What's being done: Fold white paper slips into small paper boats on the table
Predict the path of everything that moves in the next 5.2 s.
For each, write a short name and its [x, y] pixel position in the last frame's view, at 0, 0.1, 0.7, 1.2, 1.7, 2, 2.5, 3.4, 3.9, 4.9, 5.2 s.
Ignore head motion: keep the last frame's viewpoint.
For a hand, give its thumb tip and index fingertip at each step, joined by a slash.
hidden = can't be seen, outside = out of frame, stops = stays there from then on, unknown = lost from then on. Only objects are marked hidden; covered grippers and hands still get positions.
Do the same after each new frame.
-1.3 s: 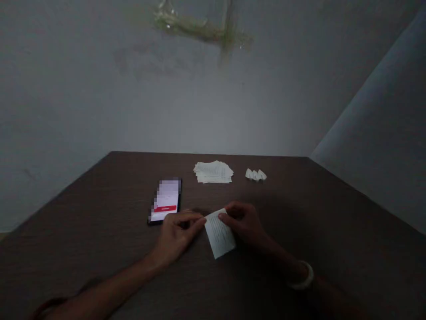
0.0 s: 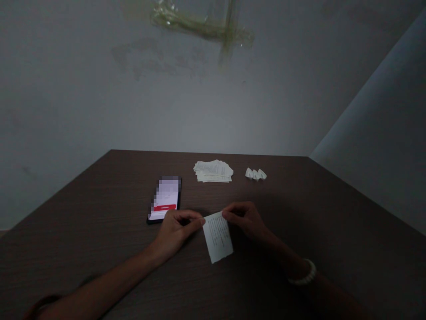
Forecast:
white paper slip with writing: [218, 237] [219, 237] [217, 228] [216, 228] [214, 232] [214, 233] [214, 234] [217, 226] [215, 223] [215, 218] [212, 215]
right hand: [223, 216]/[222, 219] [223, 216]/[222, 217] [224, 209]/[226, 211] [224, 209]/[224, 211] [221, 214]/[221, 215] [220, 215]/[220, 218] [220, 216]/[220, 219] [224, 208]/[226, 214] [223, 212]/[223, 216] stops

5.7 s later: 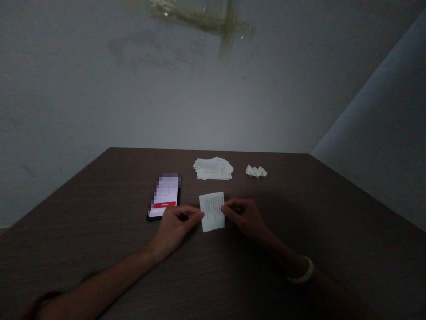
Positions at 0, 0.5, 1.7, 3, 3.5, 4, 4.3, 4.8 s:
white paper slip with writing: [212, 212] [211, 213] [209, 214] [221, 229] stops
left hand: [205, 213]/[205, 218] [204, 213]/[205, 219] [203, 212]/[203, 211] [208, 236]/[209, 224] stops
right hand: [222, 209]/[220, 213] [221, 211]/[223, 216] [221, 215]/[221, 220] [226, 218]/[223, 217] [221, 225]/[215, 220] [220, 225]/[213, 220] [220, 226]/[211, 221] [224, 225]/[219, 223]

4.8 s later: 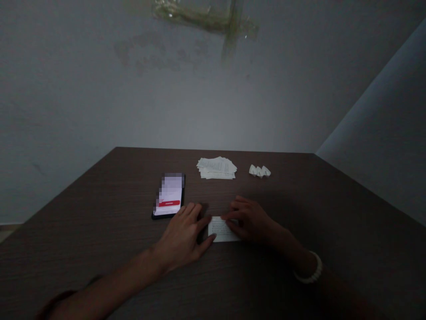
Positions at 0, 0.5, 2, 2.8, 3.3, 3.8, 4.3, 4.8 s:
right hand: [228, 224]/[222, 222] [239, 218]/[237, 221] [229, 227]/[216, 220] [239, 219]/[239, 224] [229, 225]/[218, 218] [237, 218]/[241, 224] [232, 221]/[237, 221] [228, 232]/[234, 219]

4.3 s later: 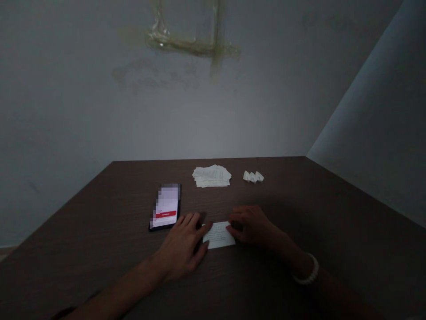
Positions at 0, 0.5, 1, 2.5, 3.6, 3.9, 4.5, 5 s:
white paper slip with writing: [219, 235] [219, 237] [218, 237] [211, 227] stops
left hand: [206, 243]/[214, 225] [204, 244]/[212, 226] [204, 245]/[211, 227] [197, 232]/[202, 230] [206, 238]/[210, 234] [207, 240]/[210, 225] stops
right hand: [229, 228]/[234, 227] [226, 239]/[231, 225] [226, 240]/[231, 224] [226, 225]/[221, 224] [223, 237]/[222, 238] [220, 232]/[218, 232] [220, 241]/[216, 221] [221, 242]/[214, 219]

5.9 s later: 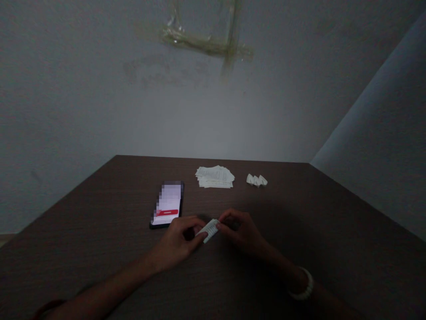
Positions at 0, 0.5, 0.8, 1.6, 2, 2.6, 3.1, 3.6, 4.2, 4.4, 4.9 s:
white paper slip with writing: [209, 230] [211, 238] [214, 234] [216, 235] [216, 235] [216, 236] [217, 238] [216, 238] [217, 243] stops
right hand: [217, 227]/[218, 226] [217, 229]/[216, 228] [218, 227]/[215, 219] [217, 229]/[215, 222] [217, 229]/[215, 223] [217, 229]/[214, 223] [218, 229]/[218, 230] [220, 229]/[221, 230] [217, 232]/[217, 232] [217, 232]/[217, 235] [215, 233]/[215, 236]

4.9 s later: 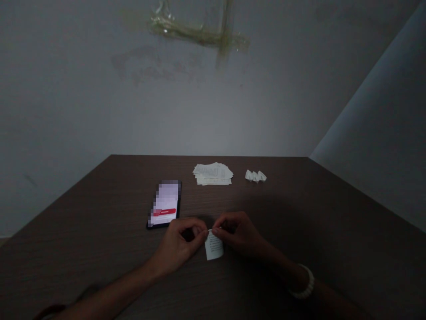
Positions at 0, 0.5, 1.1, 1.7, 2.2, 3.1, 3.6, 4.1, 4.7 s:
left hand: [208, 231]/[207, 238] [207, 228]/[207, 235] [207, 226]/[207, 232] [208, 227]/[207, 231] [207, 227]/[207, 229] [203, 228]/[205, 236] [203, 229]/[205, 234] [204, 235]/[205, 239] [209, 251]/[206, 237]
right hand: [213, 232]/[214, 235] [216, 227]/[216, 231] [218, 223]/[217, 225] [218, 222]/[217, 225] [219, 222]/[218, 226] [216, 228]/[218, 230] [217, 232]/[216, 231] [219, 241]/[216, 231] [222, 255]/[216, 231]

